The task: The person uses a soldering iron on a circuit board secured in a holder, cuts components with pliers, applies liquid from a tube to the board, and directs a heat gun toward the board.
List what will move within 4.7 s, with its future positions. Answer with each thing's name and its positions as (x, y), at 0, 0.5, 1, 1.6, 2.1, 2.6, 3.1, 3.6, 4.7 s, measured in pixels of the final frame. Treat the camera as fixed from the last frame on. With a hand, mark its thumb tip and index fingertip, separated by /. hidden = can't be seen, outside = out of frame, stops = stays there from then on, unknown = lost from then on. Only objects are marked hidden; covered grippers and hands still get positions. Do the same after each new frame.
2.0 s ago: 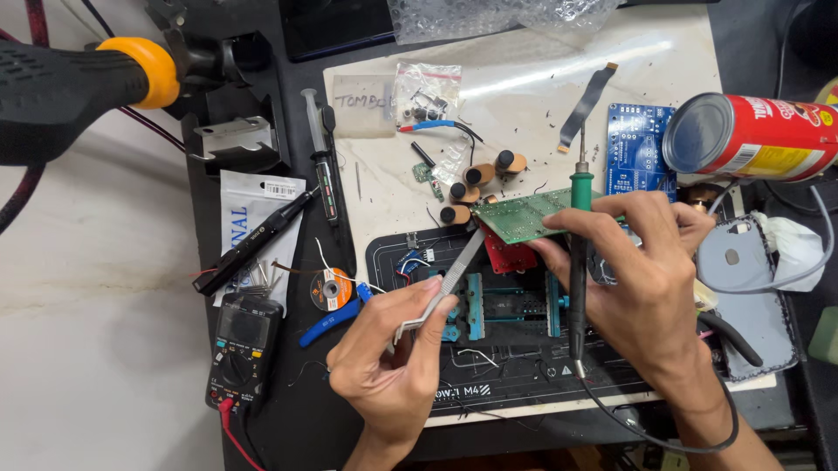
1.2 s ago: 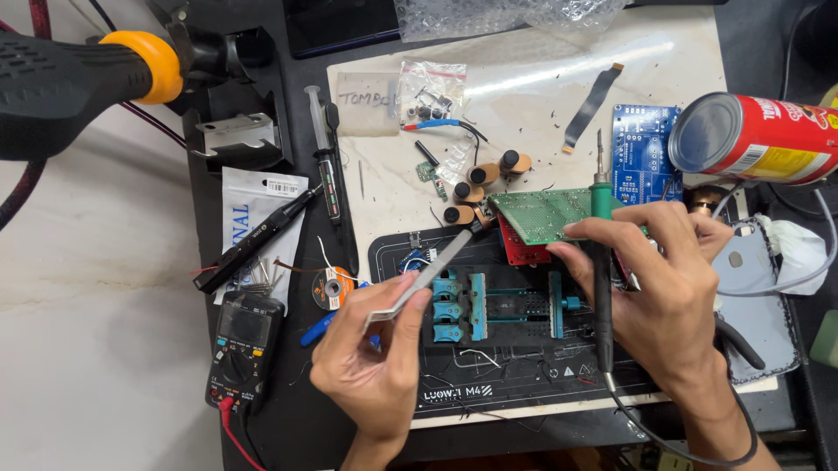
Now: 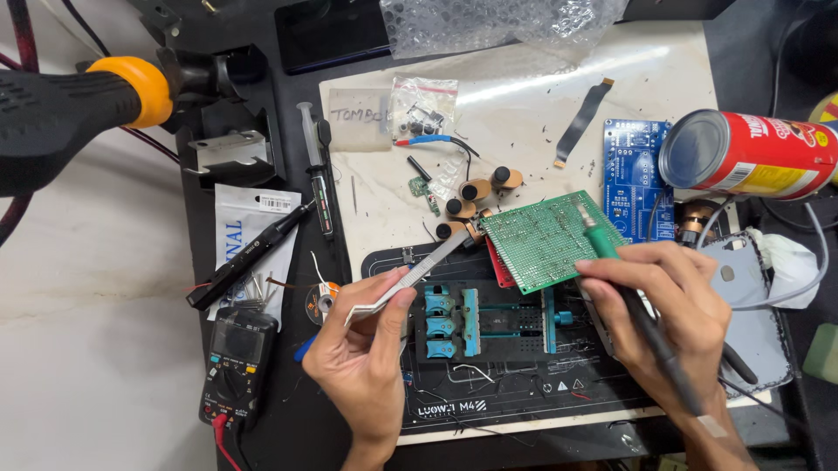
green perforated circuit board: (550, 241) (550, 241) (544, 242) (571, 228) (541, 279) (550, 352) (550, 365) stops
soldering iron with green grip: (626, 288) (639, 251) (592, 213) (644, 205) (602, 289) (647, 399) (630, 394) (664, 400) (714, 448)
silver curved-tip tweezers: (414, 275) (377, 317) (375, 326) (374, 339) (375, 353) (375, 378) (390, 379) (384, 370) (455, 278)
small red and blue circuit module: (500, 264) (500, 264) (494, 264) (507, 231) (509, 275) (510, 315) (501, 339) stops
left hand: (404, 290)/(394, 274) (371, 327)/(359, 313) (365, 338)/(357, 323) (365, 352)/(348, 338) (367, 365)/(349, 354) (369, 392)/(350, 380) (363, 388)/(367, 373) (369, 396)/(391, 365) (464, 294)/(470, 267)
right hand: (588, 283)/(597, 268) (580, 326)/(608, 254) (560, 291)/(557, 210) (579, 286)/(626, 214) (563, 314)/(577, 285) (597, 397)/(625, 414) (571, 408)/(611, 404) (573, 442)/(646, 413) (667, 452)/(684, 433)

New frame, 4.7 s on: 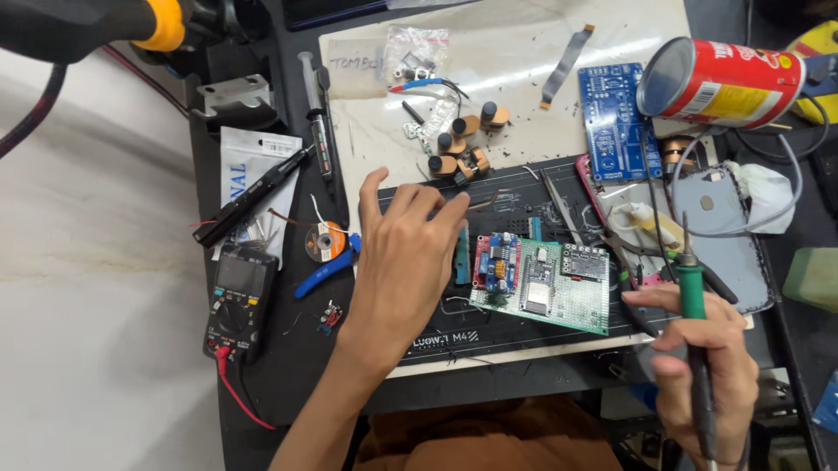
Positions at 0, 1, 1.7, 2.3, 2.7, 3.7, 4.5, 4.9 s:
green perforated circuit board: (542, 281) (571, 233) (547, 211) (553, 208) (558, 211) stops
soldering iron with green grip: (695, 334) (724, 229) (672, 156) (662, 308) (604, 348) (605, 347) (578, 331) (577, 332)
small red and blue circuit module: (496, 263) (514, 234) (506, 232) (509, 237) stops
left hand: (460, 221)/(466, 196) (468, 219)/(523, 209) (491, 231)/(510, 197) (488, 240)/(510, 206) (499, 246)/(521, 206) (512, 269)/(531, 207) (503, 271)/(533, 216) (503, 269)/(533, 215)
right hand: (652, 341)/(668, 329) (661, 211)/(696, 221) (605, 159)/(638, 155) (673, 313)/(672, 276) (588, 341)/(616, 323) (588, 339)/(612, 323) (554, 326)/(574, 309) (557, 323)/(576, 310)

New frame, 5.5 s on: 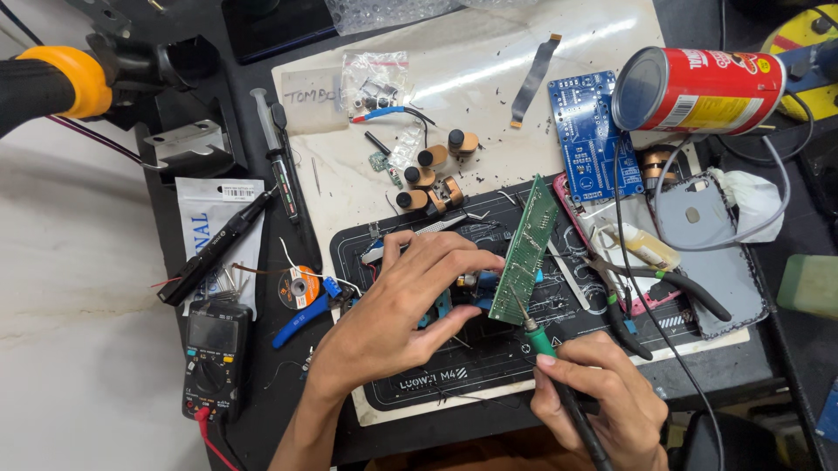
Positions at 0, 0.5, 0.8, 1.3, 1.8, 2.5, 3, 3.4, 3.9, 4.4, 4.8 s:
green perforated circuit board: (524, 253) (527, 253) (529, 253) (529, 256) (535, 262) (526, 258) (508, 270) stops
soldering iron with green grip: (557, 375) (560, 376) (562, 385) (556, 388) (549, 392) (568, 397) (567, 390) (583, 386) (636, 346) (612, 354) (584, 384)
small red and blue circuit module: (479, 287) (482, 286) (481, 286) (481, 289) (480, 293) (466, 274) (335, 207) (334, 203) stops
left hand: (483, 321)/(497, 270) (479, 323)/(501, 272) (479, 322)/(504, 269) (475, 323)/(506, 266) (478, 325)/(511, 272) (463, 302)/(475, 204) (344, 223)/(314, 110) (352, 209)/(354, 116) (423, 307)/(394, 253) (497, 357)/(457, 313) (510, 367)/(477, 328)
right hand: (537, 367)/(553, 354) (541, 365)/(558, 356) (541, 377)/(562, 363) (533, 380)/(554, 367) (523, 381)/(537, 372) (541, 383)/(564, 373) (543, 381)/(567, 370) (563, 372)/(588, 365) (578, 334)/(601, 321) (563, 346)/(582, 339) (538, 376)/(561, 377)

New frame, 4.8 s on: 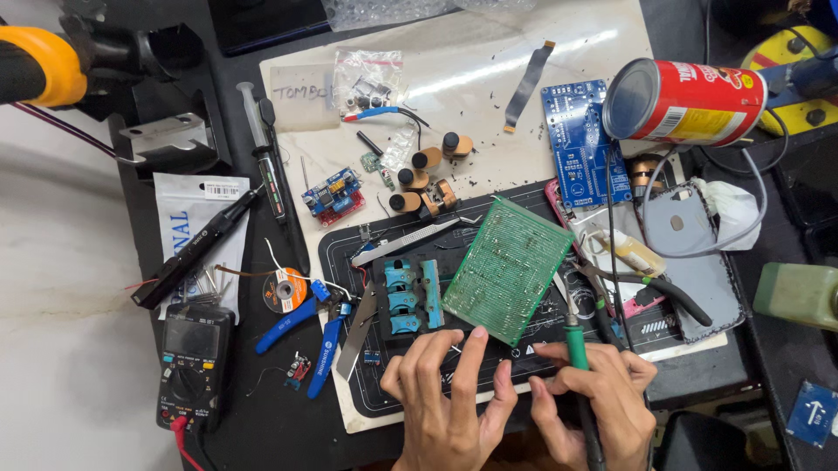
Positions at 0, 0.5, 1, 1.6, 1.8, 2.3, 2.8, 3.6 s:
green perforated circuit board: (507, 271) (511, 273) (501, 262) (502, 237) (501, 230) (497, 224) (492, 232) (444, 214)
soldering iron with green grip: (583, 385) (632, 366) (644, 363) (653, 361) stops
left hand: (508, 369)/(478, 329) (519, 354)/(450, 293) (508, 337)/(418, 257) (450, 253)/(368, 192) (467, 281)/(398, 218) (464, 309)/(473, 295) (460, 306)/(455, 296) (382, 240)/(369, 229)
right hand: (536, 377)/(560, 378) (575, 356)/(608, 356) (586, 349)/(616, 352) (595, 346)/(625, 350) (600, 347)/(632, 351) (598, 344)/(629, 347) (598, 345)/(628, 349) (664, 384)/(664, 341)

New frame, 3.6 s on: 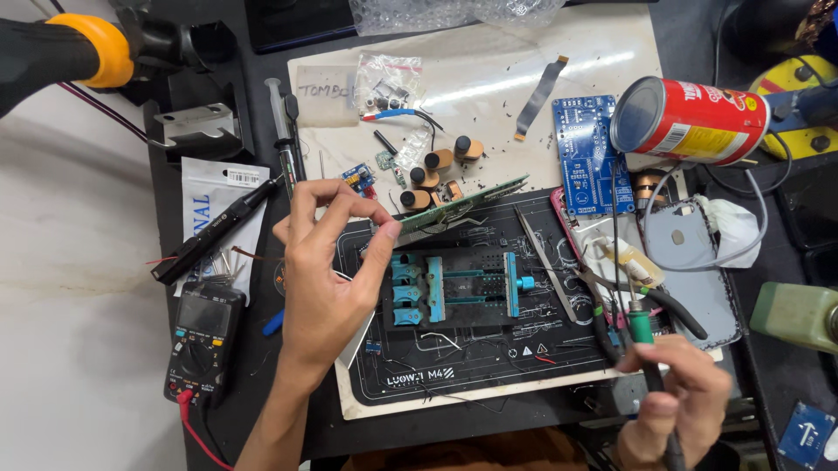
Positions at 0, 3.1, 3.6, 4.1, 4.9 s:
green perforated circuit board: (456, 209) hidden (493, 273) (493, 273) (484, 295)
red chip can: (690, 120) (722, 100) (688, 54) stops
left hand: (394, 232)/(383, 221) (685, 107)/(749, 61) (653, 129)/(676, 81) (523, 281)/(499, 179) (524, 332)/(534, 221)
right hand: (659, 386)/(661, 346) outside unknown

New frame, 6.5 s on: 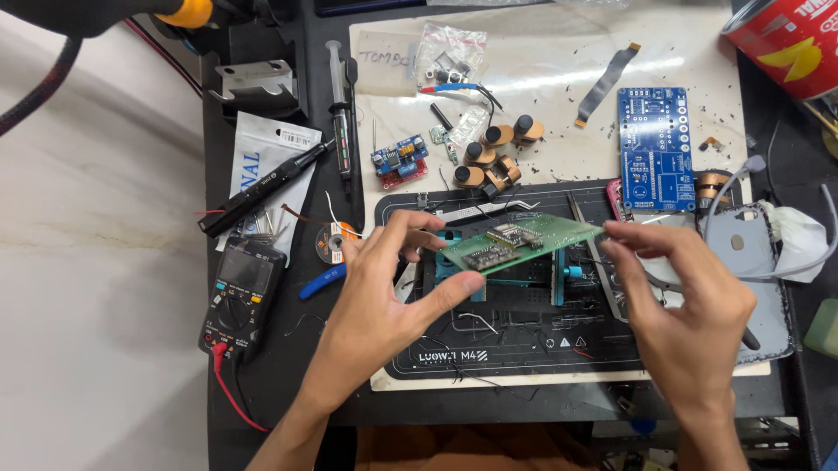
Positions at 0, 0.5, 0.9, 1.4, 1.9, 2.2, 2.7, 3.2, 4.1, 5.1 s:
green perforated circuit board: (520, 243) (516, 241) (531, 290) (554, 301) (634, 364) (611, 375) (574, 321) (510, 268) (546, 352) (563, 367)
left hand: (479, 286)/(440, 230) (471, 295)/(432, 227) (525, 393)/(467, 349) (538, 409)/(544, 391) (575, 440)/(570, 357) (574, 447)/(595, 336) (553, 396)/(539, 248) (544, 349)/(469, 215) (563, 438)/(530, 284) (577, 438)/(540, 304)
right hand: (608, 247)/(613, 226) (615, 240)/(620, 219) (597, 331)/(619, 267) (548, 432)/(615, 254) (684, 458)/(572, 283) (720, 439)/(572, 307) (713, 423)/(554, 322) (697, 445)/(589, 283) (570, 425)/(583, 248) (596, 406)/(564, 237)

